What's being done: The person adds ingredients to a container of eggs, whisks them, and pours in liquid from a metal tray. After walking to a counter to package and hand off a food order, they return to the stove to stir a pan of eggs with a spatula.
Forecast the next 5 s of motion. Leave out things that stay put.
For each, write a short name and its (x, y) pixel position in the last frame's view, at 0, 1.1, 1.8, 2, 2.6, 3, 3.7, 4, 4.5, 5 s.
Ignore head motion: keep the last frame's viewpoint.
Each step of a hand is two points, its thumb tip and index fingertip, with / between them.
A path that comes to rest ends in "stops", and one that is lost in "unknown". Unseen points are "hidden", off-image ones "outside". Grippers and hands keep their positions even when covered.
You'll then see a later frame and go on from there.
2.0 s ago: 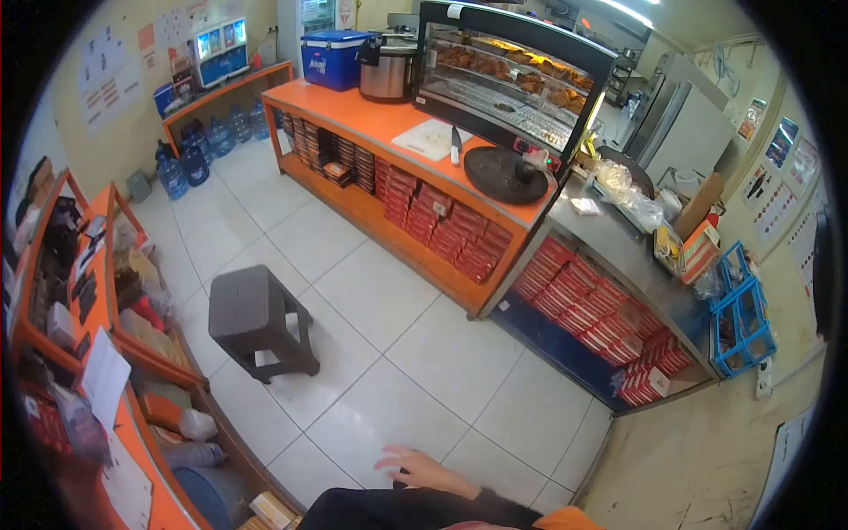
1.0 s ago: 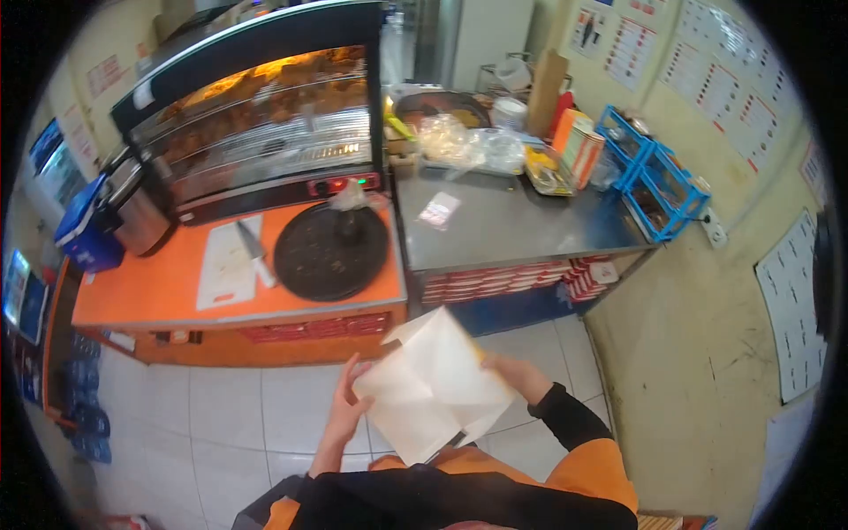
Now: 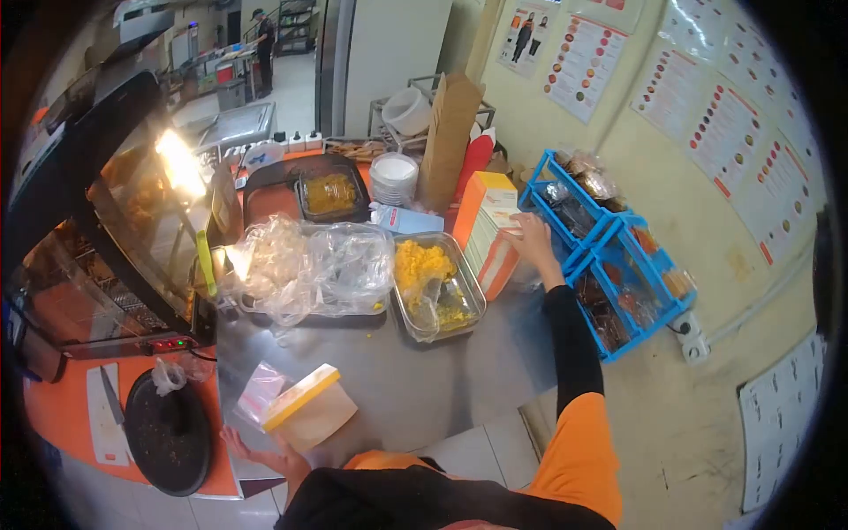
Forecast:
small flat yellow and white carton: (500, 216) (397, 376) hidden hidden hidden hidden hidden (406, 383) stops
white paper order receipt: hidden hidden hidden hidden hidden hidden hidden hidden (142, 506) (193, 458)
left hand: (270, 429)/(232, 429) (397, 510)/(388, 503) outside outside outside unknown
right hand: (506, 235)/(514, 218) (450, 406)/(428, 396) (116, 499)/(103, 498) unknown

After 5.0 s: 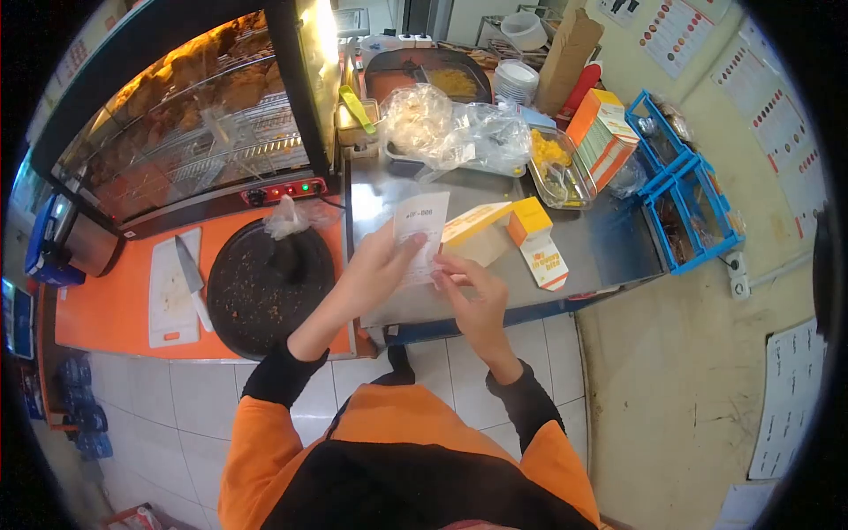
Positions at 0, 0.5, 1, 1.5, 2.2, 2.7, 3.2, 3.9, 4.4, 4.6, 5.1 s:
white and yellow takeout box: (477, 235) (477, 235) (477, 235) (477, 235) (462, 245) stops
white paper order receipt: (420, 237) (431, 172) (440, 156) (436, 148) (456, 246) (445, 216) (539, 206) (573, 228) (572, 228) (576, 228) (565, 222)
left hand: (422, 239)/(423, 225) (430, 180)/(434, 178) (438, 163)/(440, 162) (426, 153)/(429, 156) (455, 250)/(466, 244) (437, 213)/(441, 219) (531, 211)/(528, 213) (568, 232)/(560, 236) (565, 234)/(560, 236) (573, 237)/(565, 236) (558, 220)/(549, 226)
right hand: (438, 275)/(441, 260) (458, 213)/(459, 199) (465, 186)/(466, 176) (460, 171)/(463, 162) (480, 214)/(482, 196) (483, 215)/(489, 198) (547, 225)/(546, 209) (574, 243)/(573, 235) (574, 244)/(573, 238) (574, 243)/(574, 238) (583, 240)/(586, 231)

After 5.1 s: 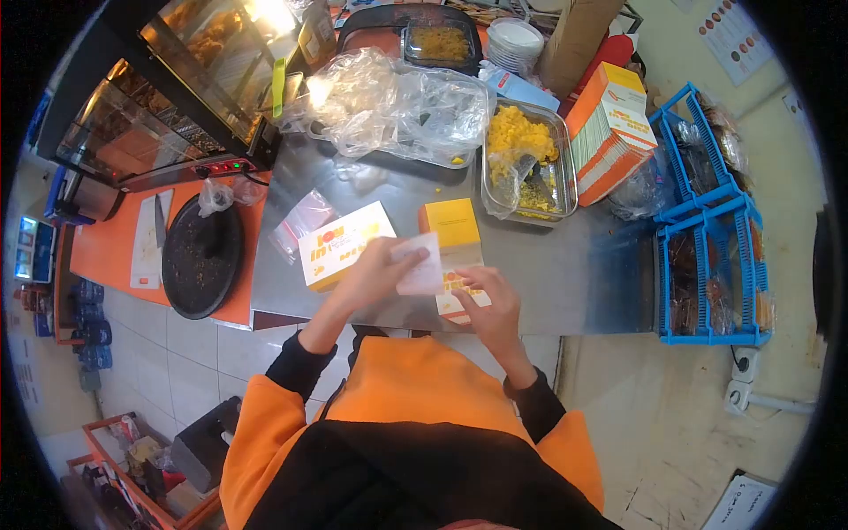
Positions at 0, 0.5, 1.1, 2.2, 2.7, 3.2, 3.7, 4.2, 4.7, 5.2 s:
small flat yellow and white carton: (454, 254) (454, 254) (454, 256) (436, 227) hidden hidden hidden hidden hidden hidden
white paper order receipt: (419, 264) (426, 274) (342, 190) hidden hidden hidden hidden hidden hidden hidden
left hand: (422, 255)/(420, 257) (432, 262)/(435, 261) (350, 212)/(325, 166) (286, 259)/(266, 226) (173, 403)/(163, 391) (133, 389)/(132, 387) (135, 392)/(138, 394) (77, 329)/(77, 327) (78, 300)/(80, 302) (74, 228)/(76, 229)
right hand: (457, 291)/(463, 280) (452, 285)/(455, 280) (473, 271)/(481, 255) (452, 174)/(455, 147) (115, 258)/(115, 255) (76, 269)/(75, 267) (75, 287)/(75, 284) (70, 256)/(70, 254) (71, 237)/(71, 233) (71, 199)/(71, 197)

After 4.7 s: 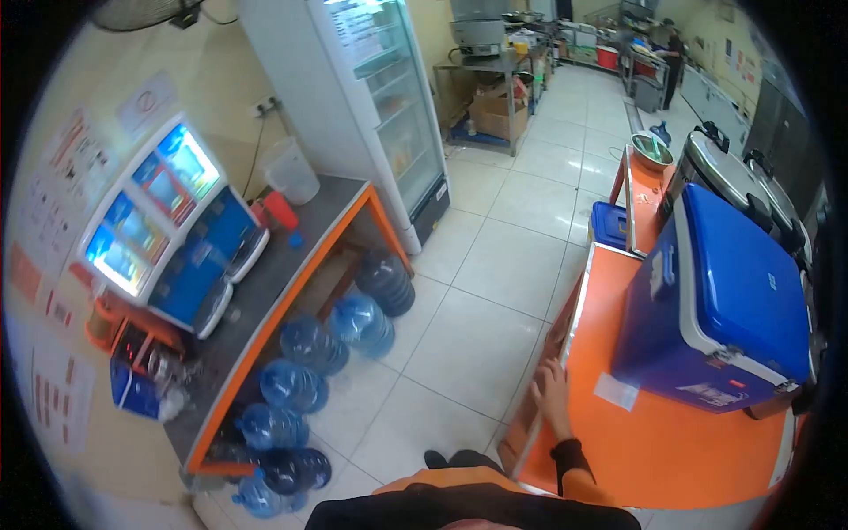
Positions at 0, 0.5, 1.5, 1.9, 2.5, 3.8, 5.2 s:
metal whisk: hidden hidden hidden hidden hidden (526, 48) (533, 30)
left hand: (383, 490)/(382, 490) (373, 289)/(374, 292) (489, 120)/(487, 122) (503, 104)/(502, 108) (535, 42)/(533, 42) (543, 38)/(543, 41) (532, 38)/(533, 39)
right hand: (536, 383)/(542, 371) (514, 250)/(515, 246) (566, 182)/(565, 186) (550, 88)/(549, 89) (586, 92)/(587, 96) (517, 44)/(518, 46) (528, 29)/(530, 29)

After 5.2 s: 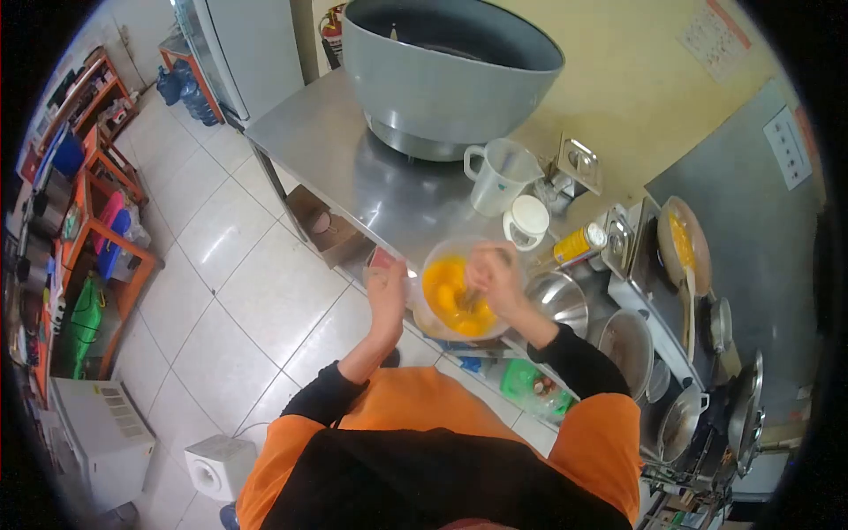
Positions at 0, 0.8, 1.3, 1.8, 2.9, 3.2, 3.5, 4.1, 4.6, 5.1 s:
clear plastic jug of eggs: (458, 294) (470, 287) (468, 286) (470, 288) (477, 280) (485, 283) (491, 286) (487, 298) stops
metal whisk: (472, 294) (487, 269) (483, 278) (492, 286) (505, 276) (532, 266) (603, 280) (521, 295) (519, 289) (523, 285)
left hand: (399, 258)/(413, 277) (416, 241)/(420, 275) (420, 237)/(419, 273) (421, 228)/(422, 265) (432, 217)/(432, 252) (433, 228)/(434, 260) (442, 230)/(442, 262) (439, 238)/(438, 271) stops
right hand: (479, 249)/(488, 272) (533, 228)/(527, 255) (507, 247)/(512, 269) (523, 239)/(529, 262) (552, 236)/(553, 257) (604, 237)/(600, 266) (734, 347)/(697, 346) (594, 256)/(578, 290) (601, 271)/(584, 295) (562, 259)/(551, 285)

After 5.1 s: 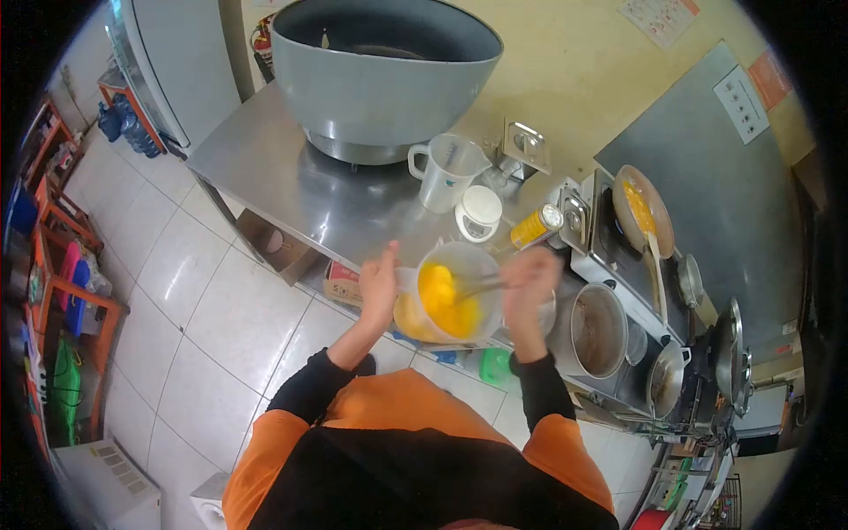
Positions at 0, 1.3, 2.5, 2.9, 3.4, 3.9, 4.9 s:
clear plastic jug of eggs: (450, 295) (439, 293) (440, 298) (440, 296) (443, 277) (455, 259) (415, 236)
metal whisk: (485, 284) (469, 304) (458, 297) (475, 278) (478, 257) (472, 244) (434, 218)
left hand: (390, 245)/(397, 279) (382, 238)/(393, 265) (378, 258)/(388, 279) (370, 248)/(382, 271) (372, 230)/(384, 250) (396, 221)/(407, 235) (355, 217)/(357, 225)
right hand: (522, 252)/(514, 279) (510, 259)/(508, 285) (491, 261)/(487, 288) (531, 246)/(523, 274) (533, 219)/(526, 243) (532, 194)/(522, 208) (566, 239)/(564, 240)

